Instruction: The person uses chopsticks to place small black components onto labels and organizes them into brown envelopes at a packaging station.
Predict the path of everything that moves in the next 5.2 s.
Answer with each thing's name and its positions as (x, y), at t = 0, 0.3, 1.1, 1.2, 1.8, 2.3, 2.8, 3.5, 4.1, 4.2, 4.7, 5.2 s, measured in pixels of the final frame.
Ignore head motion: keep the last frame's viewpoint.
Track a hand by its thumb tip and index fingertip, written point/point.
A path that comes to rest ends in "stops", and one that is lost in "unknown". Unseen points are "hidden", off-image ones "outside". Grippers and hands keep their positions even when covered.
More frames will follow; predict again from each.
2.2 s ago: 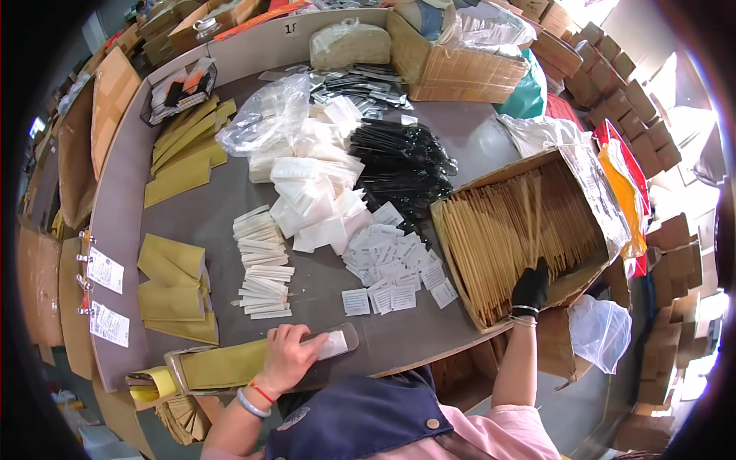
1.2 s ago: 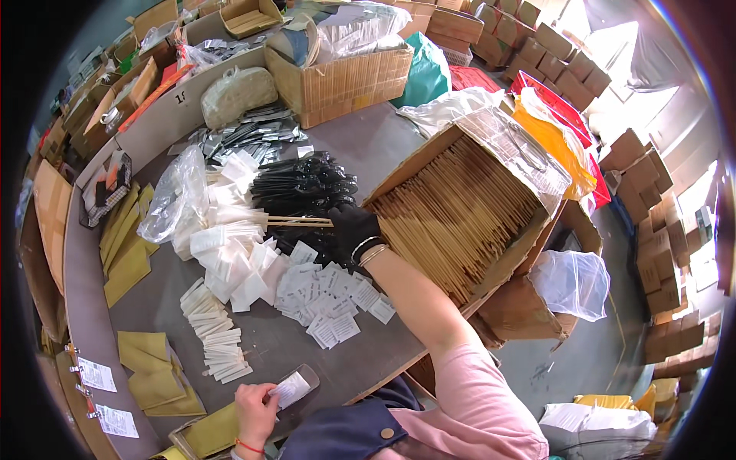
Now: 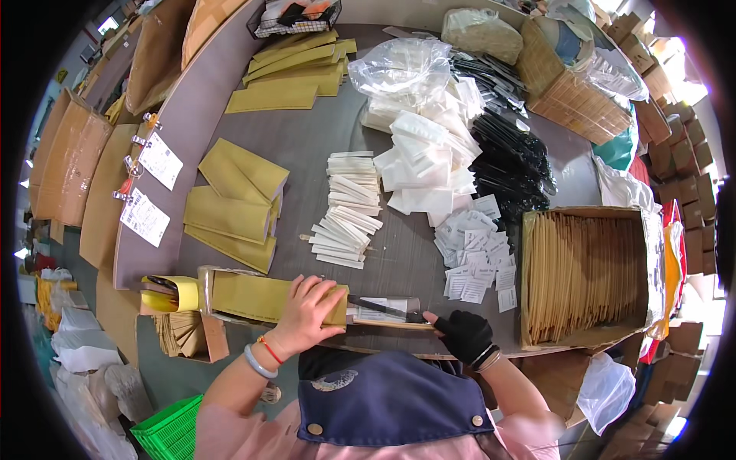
clear plastic scoop: (397, 309) (397, 309) (400, 307) (418, 291) (396, 317) (374, 314) (388, 310) stops
brown paper envelope: (276, 299) (287, 301) (282, 278) (232, 214) stops
pair of wooden chopsticks: (391, 323) (375, 322) hidden hidden hidden hidden hidden hidden hidden hidden hidden hidden
pair of wooden chopsticks: hidden hidden hidden hidden hidden hidden hidden hidden (599, 270) (601, 269) (527, 190) (517, 204)
bunch of white folded napkins: hidden hidden hidden hidden hidden hidden hidden (414, 168) (400, 259) stops
white folded napkin: hidden hidden hidden hidden hidden hidden hidden hidden (417, 164) (418, 161) (420, 297) hidden
left hand: (340, 331)/(341, 292) (354, 332)/(358, 295) (351, 305)/(364, 298) (307, 271)/(313, 253) (351, 309)/(323, 270) (351, 309)/(326, 269) (342, 256)/(341, 253) (409, 196)/(406, 192) (390, 197)/(387, 192) (386, 178)/(384, 173) (380, 300)/(378, 298) (424, 314)/(431, 297)
right hand: (438, 334)/(427, 314) (399, 332)/(387, 311) (417, 328)/(428, 293) (446, 323)/(463, 292) (432, 340)/(440, 308) (389, 334)/(396, 299) (557, 291)/(565, 286) (558, 297)/(563, 295) (580, 292)/(582, 288) (578, 288)/(580, 285) (541, 218)/(546, 202) (538, 223)/(538, 214)

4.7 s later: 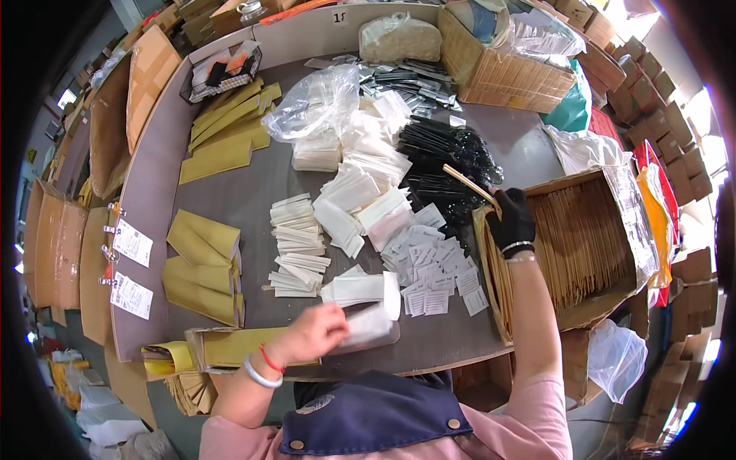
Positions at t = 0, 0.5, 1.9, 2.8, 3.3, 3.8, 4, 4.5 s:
brown paper envelope: (253, 347) (253, 347) (253, 347) (257, 349) (278, 348) (284, 349) (244, 318) (196, 280)
pair of wooden chopsticks: (471, 186) (466, 202) (474, 276) (380, 338) (364, 345) hidden hidden hidden
black plastic utensil: hidden hidden (404, 311) (361, 328) (359, 335) hidden hidden hidden
small printed white packet: hidden hidden (362, 333) (347, 343) hidden hidden hidden hidden
white folded napkin: (367, 325) hidden (359, 345) (359, 345) hidden hidden hidden hidden
left hand: (343, 332)/(340, 330) (391, 335)/(393, 318) (357, 355)/(356, 331) (328, 362)/(316, 331) (351, 361)/(346, 327) (350, 356)/(357, 349) (296, 338)/(306, 331) (324, 344)/(290, 314)
right hand: (494, 210)/(495, 192) (492, 215)/(491, 206) (449, 313)/(446, 309) (418, 338)/(403, 327) (384, 349)/(373, 338) (374, 361)/(375, 333) (411, 352)/(418, 322) (409, 357)/(411, 325)

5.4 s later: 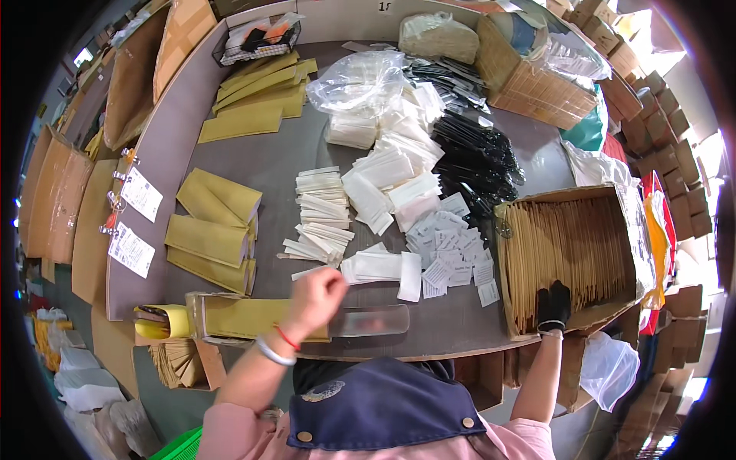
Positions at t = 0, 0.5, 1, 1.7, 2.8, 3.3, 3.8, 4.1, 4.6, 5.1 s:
clear plastic scoop: (370, 321) (370, 321) (370, 321) (370, 321) (370, 321) (370, 321) (375, 324) (393, 292) (371, 320) (363, 315)
brown paper envelope: (265, 319) (265, 319) (265, 319) (265, 319) (263, 321) (278, 319) (288, 318) (241, 260) (207, 216) (207, 216)
brown paper envelope: hidden hidden hidden hidden hidden hidden hidden (278, 324) (262, 319) (263, 320)
pair of wooden chopsticks: hidden hidden (563, 245) (501, 201) (390, 317) (366, 326) hidden hidden hidden hidden
small printed white packet: hidden (439, 285) (439, 285) (437, 284) (353, 329) hidden hidden hidden hidden hidden
white folded napkin: (409, 277) (413, 274) (376, 316) hidden (377, 328) hidden hidden hidden hidden hidden
left hand: (348, 284)/(343, 284) (406, 274)/(400, 278) (366, 322)/(361, 318) (431, 298)/(441, 275) (329, 349)/(329, 315) (348, 345)/(350, 309) (352, 338)/(364, 315) (293, 292)/(302, 282) (329, 320)/(297, 283) (311, 279)/(306, 271)
right hand: (543, 287)/(553, 279) (541, 285)/(547, 281) (555, 284)/(559, 277) (520, 238)/(523, 237) (429, 325)/(426, 313) (387, 336)/(376, 322) (373, 336)/(378, 309) (421, 329)/(434, 293) (415, 342)/(421, 308) (467, 289)/(478, 270)

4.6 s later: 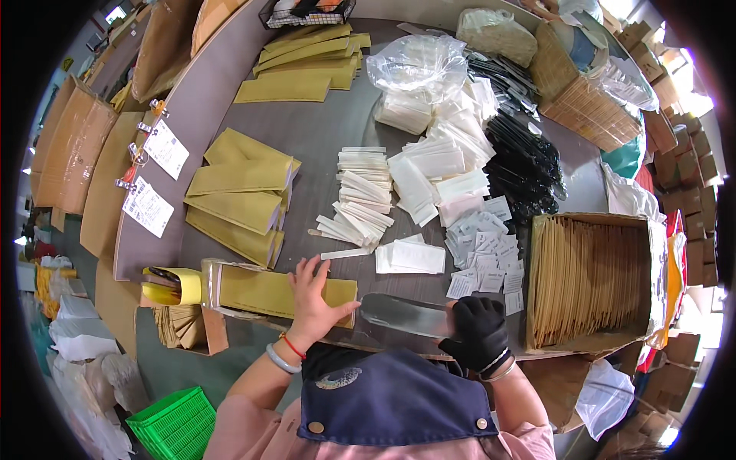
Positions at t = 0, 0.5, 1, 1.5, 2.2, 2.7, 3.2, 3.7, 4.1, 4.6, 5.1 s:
brown paper envelope: (284, 294) (286, 296) (286, 296) (286, 296) (286, 296) (286, 296) (286, 296) (286, 296) (306, 297) (289, 286) (242, 172)
pair of wooden chopsticks: hidden hidden hidden hidden (582, 220) (506, 174) (492, 251) (395, 313) (398, 320) hidden hidden
small printed white packet: hidden hidden (460, 288) (460, 288) (461, 287) (428, 297) (392, 306) (375, 315) hidden hidden hidden
white folded napkin: hidden hidden (439, 265) (443, 300) (439, 306) (439, 306) (439, 306) hidden hidden hidden hidden
thin white paper packet: (344, 253) (350, 255) (412, 242) hidden hidden hidden hidden hidden hidden hidden hidden
left hand: (354, 305)/(327, 262) (341, 260)/(337, 251) (399, 258)/(398, 248) (390, 299)/(389, 285) (449, 301)/(463, 279) (442, 287)/(440, 283) (368, 331)/(378, 313) (348, 328)/(351, 291) (372, 327)/(384, 293) (354, 313)/(366, 304) (352, 306)/(328, 267)
right hand: (439, 341)/(452, 309) (495, 296)/(510, 279) (564, 302)/(569, 299) (568, 309)/(573, 305) (571, 261)/(576, 248) (534, 197)/(536, 186) (486, 285)/(479, 285) (432, 323)/(424, 303) (410, 320)/(408, 315) (424, 332)/(438, 296) (456, 334)/(472, 303)

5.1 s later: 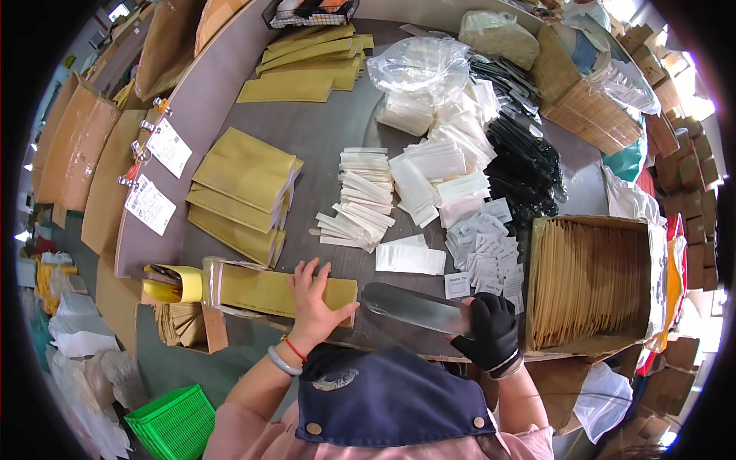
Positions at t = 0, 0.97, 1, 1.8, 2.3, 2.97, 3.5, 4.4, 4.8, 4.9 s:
clear plastic scoop: (414, 308) (410, 311) (410, 311) (410, 311) (410, 311) (410, 311) (410, 311) (422, 283) (409, 308) (403, 311)
brown paper envelope: (285, 293) (298, 297) (298, 297) (298, 297) (298, 297) (298, 297) (287, 299) (250, 195) (235, 191) (235, 191)
brown paper envelope: hidden hidden hidden hidden hidden hidden hidden (298, 299) (285, 292) (284, 292)
pair of wooden chopsticks: hidden hidden hidden (609, 263) (514, 186) (465, 258) (394, 312) hidden hidden hidden
small printed white packet: (458, 285) (458, 285) (458, 285) (458, 285) (457, 286) (388, 308) (380, 317) hidden hidden hidden
white folded napkin: hidden hidden hidden (406, 288) (406, 297) (406, 309) hidden hidden hidden hidden
thin white paper packet: hidden (349, 238) (351, 238) (352, 265) stops
left hand: (351, 306)/(328, 267) (338, 241)/(336, 238) (339, 241)/(337, 239) (386, 306)/(385, 291) (448, 295)/(454, 274) (370, 332)/(380, 312) (349, 331)/(355, 293) (302, 258)/(314, 240) (355, 305)/(329, 265) (354, 306)/(329, 265)
right hand: (454, 334)/(470, 303) (564, 304)/(571, 301) (564, 304)/(570, 300) (577, 291)/(577, 287) (535, 213)/(541, 201) (478, 285)/(479, 283) (430, 322)/(422, 305) (445, 318)/(465, 285) (447, 334)/(462, 299) (443, 337)/(455, 302)

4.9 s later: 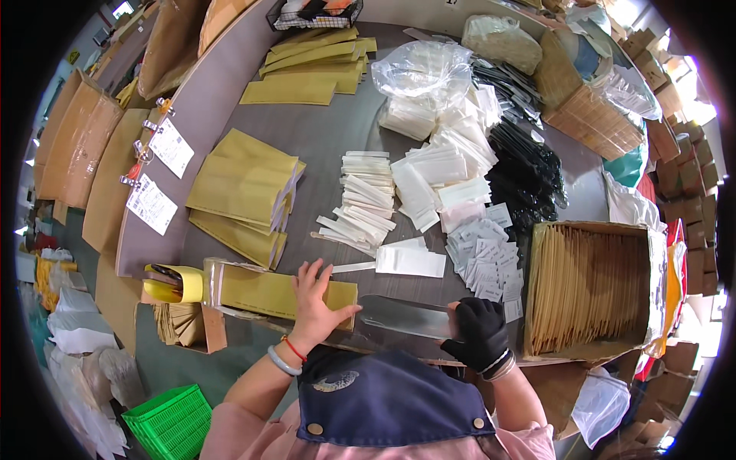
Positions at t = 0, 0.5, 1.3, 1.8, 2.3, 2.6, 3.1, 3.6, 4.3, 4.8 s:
brown paper envelope: (285, 293) (287, 295) (287, 295) (287, 295) (287, 295) (287, 295) (287, 295) (287, 295) (286, 297) (312, 301)
pair of wooden chopsticks: hidden hidden hidden (605, 273) (523, 175) (503, 186) (495, 182) (567, 208) (397, 315) (401, 316)
black plastic utensil: hidden hidden hidden hidden hidden hidden hidden (527, 212) (394, 304) hidden
small printed white packet: hidden hidden (492, 298) (492, 298) (492, 298) (475, 292) (467, 289) (405, 304) (375, 314) hidden
white folded napkin: hidden hidden (439, 265) (412, 316) (414, 310) (414, 310) (414, 310) (414, 310) (414, 310) hidden
left hand: (355, 309)/(330, 268) (350, 277)/(346, 266) (404, 268)/(405, 254) (368, 320)/(377, 302) (476, 306)/(489, 285) (459, 297)/(476, 280) (456, 295)/(470, 280) (411, 299)/(411, 291) (349, 335)/(355, 298) (376, 327)/(388, 293)
right hand: (443, 341)/(456, 307) (439, 309)/(458, 279) (574, 316)/(580, 312) (589, 311)/(596, 308) (531, 214)/(544, 197) (519, 219)/(525, 207) (511, 211)/(520, 200) (551, 241)/(551, 240) (436, 325)/(434, 307) (406, 320)/(407, 310)

